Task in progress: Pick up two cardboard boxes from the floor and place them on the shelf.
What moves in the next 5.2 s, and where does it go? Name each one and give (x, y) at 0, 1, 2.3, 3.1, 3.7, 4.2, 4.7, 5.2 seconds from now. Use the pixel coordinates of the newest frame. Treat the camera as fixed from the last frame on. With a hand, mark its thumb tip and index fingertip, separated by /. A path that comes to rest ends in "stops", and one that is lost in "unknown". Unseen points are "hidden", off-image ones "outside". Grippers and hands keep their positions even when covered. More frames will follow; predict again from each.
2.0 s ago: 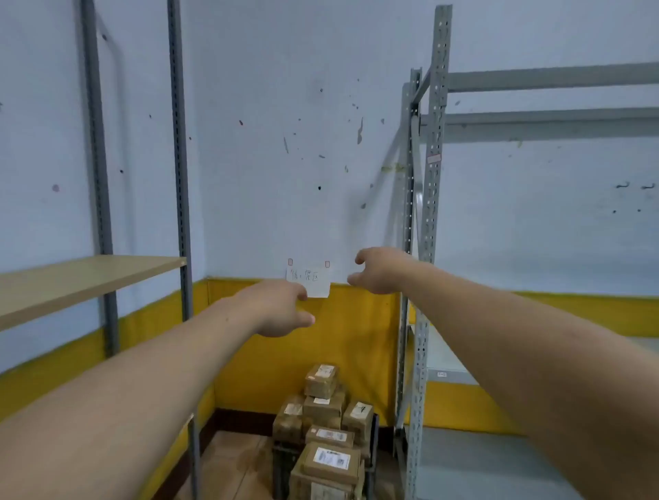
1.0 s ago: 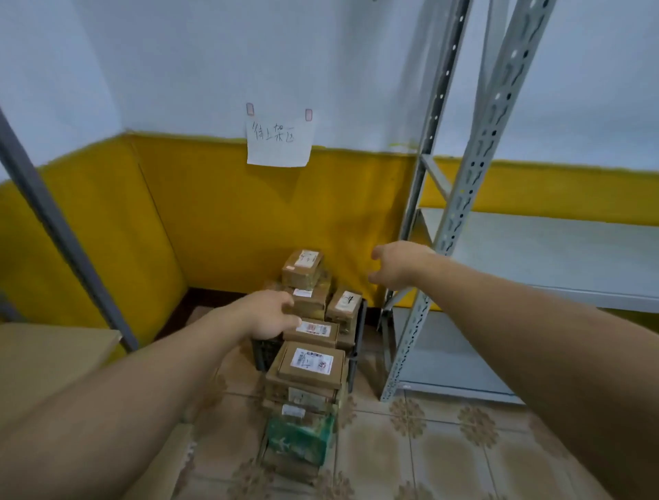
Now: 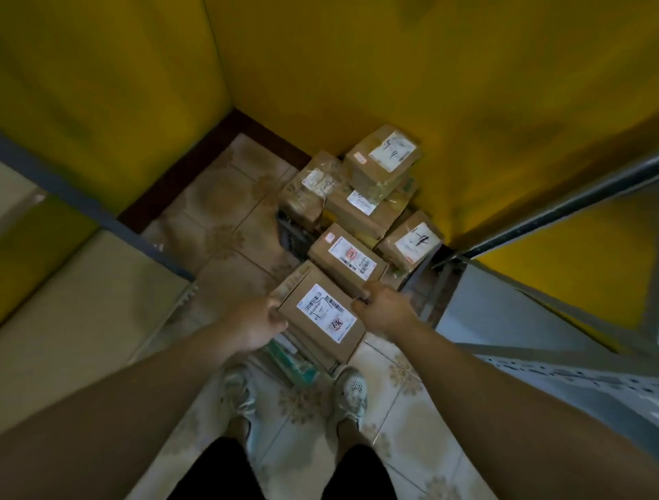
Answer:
flat cardboard box with white label: (322, 313) (315, 309) (274, 298) (286, 293) (285, 270) (350, 320) outside outside
flat cardboard box with white label and small red sticker: (348, 259) (348, 259) (344, 263) (340, 265) (395, 258) outside hidden hidden
left hand: (289, 320)/(281, 305) (307, 311)/(293, 295) (274, 302)/(249, 283) (287, 297)/(271, 276) (249, 291)/(241, 246) outside/(205, 327) unknown
right hand: (353, 299)/(362, 299) (333, 300)/(337, 295) (351, 299)/(373, 292) (347, 280)/(358, 266) (400, 289)/(444, 258) outside unknown

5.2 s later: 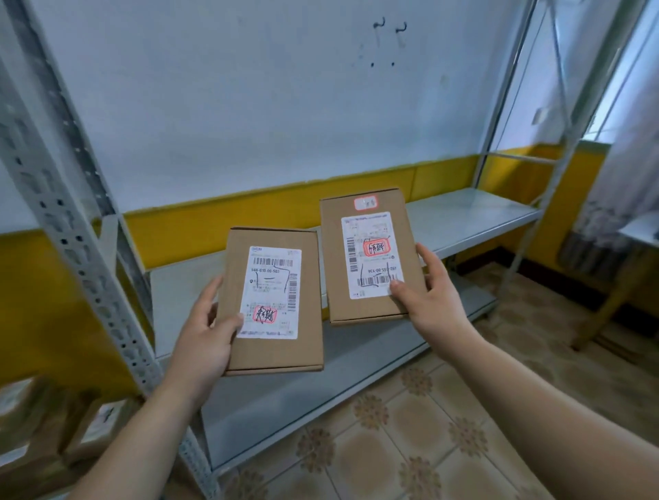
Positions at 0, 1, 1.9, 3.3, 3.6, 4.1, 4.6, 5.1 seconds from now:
flat cardboard box with white label: (272, 300) (484, 247) (506, 235) (429, 317) (414, 330) (414, 328) (398, 316) (384, 310)
flat cardboard box with white label and small red sticker: (372, 255) (548, 228) (546, 222) (442, 297) (434, 309) (434, 310) (426, 305) (424, 304)
left hand: (237, 312)/(222, 272) (464, 248)/(452, 228) (491, 237)/(482, 226) (426, 323)/(418, 317) (413, 334)/(400, 327) (426, 328)/(409, 325) (401, 329)/(395, 318) (385, 318)/(379, 310)
right hand: (391, 280)/(413, 243) (563, 239)/(580, 221) (555, 228)/(561, 219) (443, 303)/(438, 295) (433, 313)/(429, 304) (433, 323)/(423, 312) (424, 320)/(417, 309) (422, 320)/(416, 309)

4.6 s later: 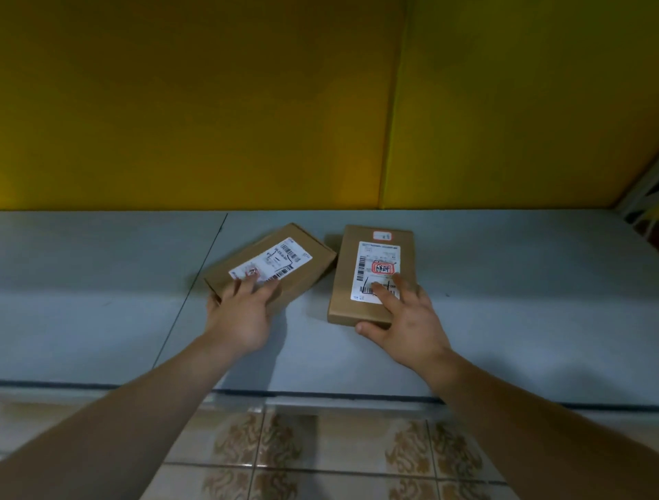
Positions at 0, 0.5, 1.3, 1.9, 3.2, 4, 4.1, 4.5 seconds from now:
flat cardboard box with white label: (271, 268) (273, 238) (273, 229) stops
flat cardboard box with white label and small red sticker: (374, 275) (377, 270) (383, 265) (391, 257) (416, 221) stops
left hand: (264, 308)/(273, 271) (265, 262)/(269, 236) (303, 289)/(286, 265) (317, 291)/(292, 264) stops
right hand: (356, 320)/(374, 280) (357, 318)/(375, 279) (361, 313)/(382, 278) (388, 299)/(389, 265) (371, 240)/(392, 219) (295, 253)/(298, 230) (295, 254)/(298, 230) (376, 246)/(393, 211)

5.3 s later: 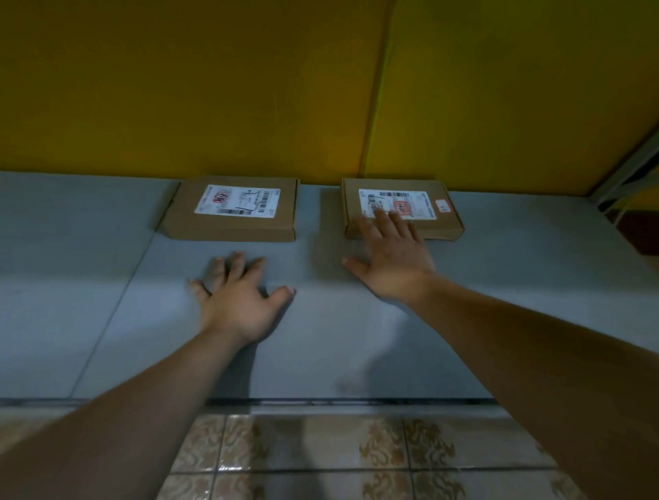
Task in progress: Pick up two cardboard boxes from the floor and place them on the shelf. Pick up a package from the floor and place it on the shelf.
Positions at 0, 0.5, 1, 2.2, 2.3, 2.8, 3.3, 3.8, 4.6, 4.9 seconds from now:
left hand: (288, 282)/(265, 254) outside unknown
right hand: (346, 253)/(362, 210) (25, 325)/(79, 239) unknown

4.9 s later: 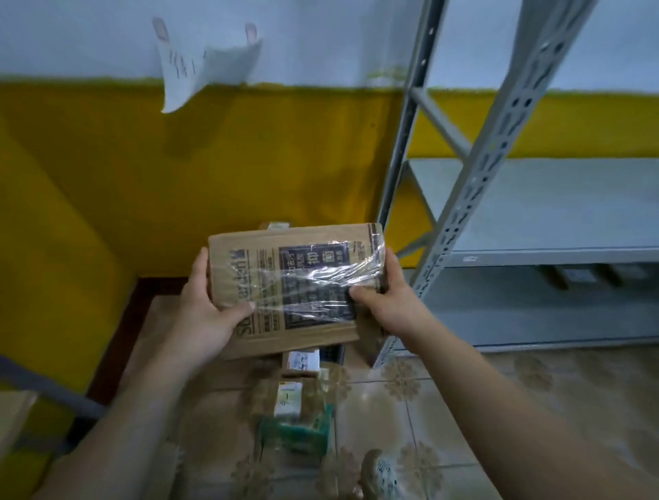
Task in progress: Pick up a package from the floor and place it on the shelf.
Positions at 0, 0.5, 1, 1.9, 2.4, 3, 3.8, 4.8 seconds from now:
taped cardboard package with dark print: (297, 289) (413, 257) outside outside outside outside outside outside
left hand: (252, 299)/(202, 242) (339, 265)/(263, 172) outside outside outside outside outside outside
right hand: (352, 288)/(378, 243) (547, 261)/(566, 248) outside outside outside outside outside outside

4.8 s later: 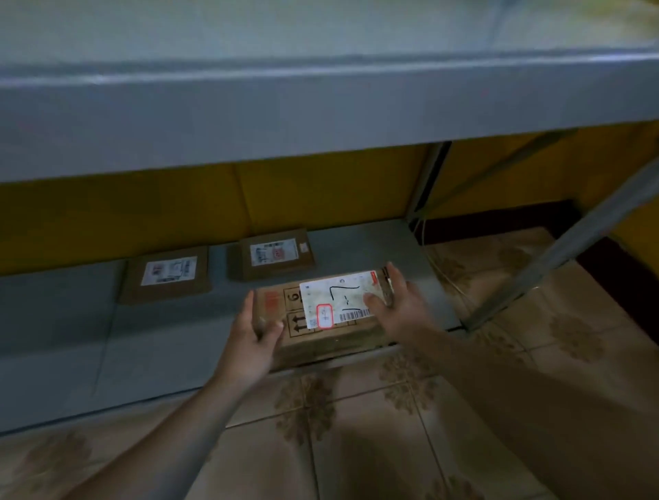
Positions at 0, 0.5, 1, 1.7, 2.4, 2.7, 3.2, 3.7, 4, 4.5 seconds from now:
taped cardboard package with dark print: (324, 315) (359, 294) (367, 290) (371, 241) (368, 233) (368, 230) (368, 230) (370, 229) (370, 229) hidden
left hand: (280, 319)/(251, 286) (333, 292)/(311, 266) (304, 306)/(291, 292) (309, 318)/(292, 297) (310, 317)/(292, 296) (309, 319)/(293, 296) (310, 317)/(294, 296) (289, 316)/(273, 291) (239, 385)/(224, 325) unknown
right hand: (365, 291)/(389, 260) (392, 267)/(409, 248) (354, 297)/(355, 261) (360, 248)/(365, 218) (353, 241)/(367, 211) (353, 238)/(366, 208) (355, 237)/(364, 208) (347, 271)/(357, 236) (329, 307)/(352, 251) unknown

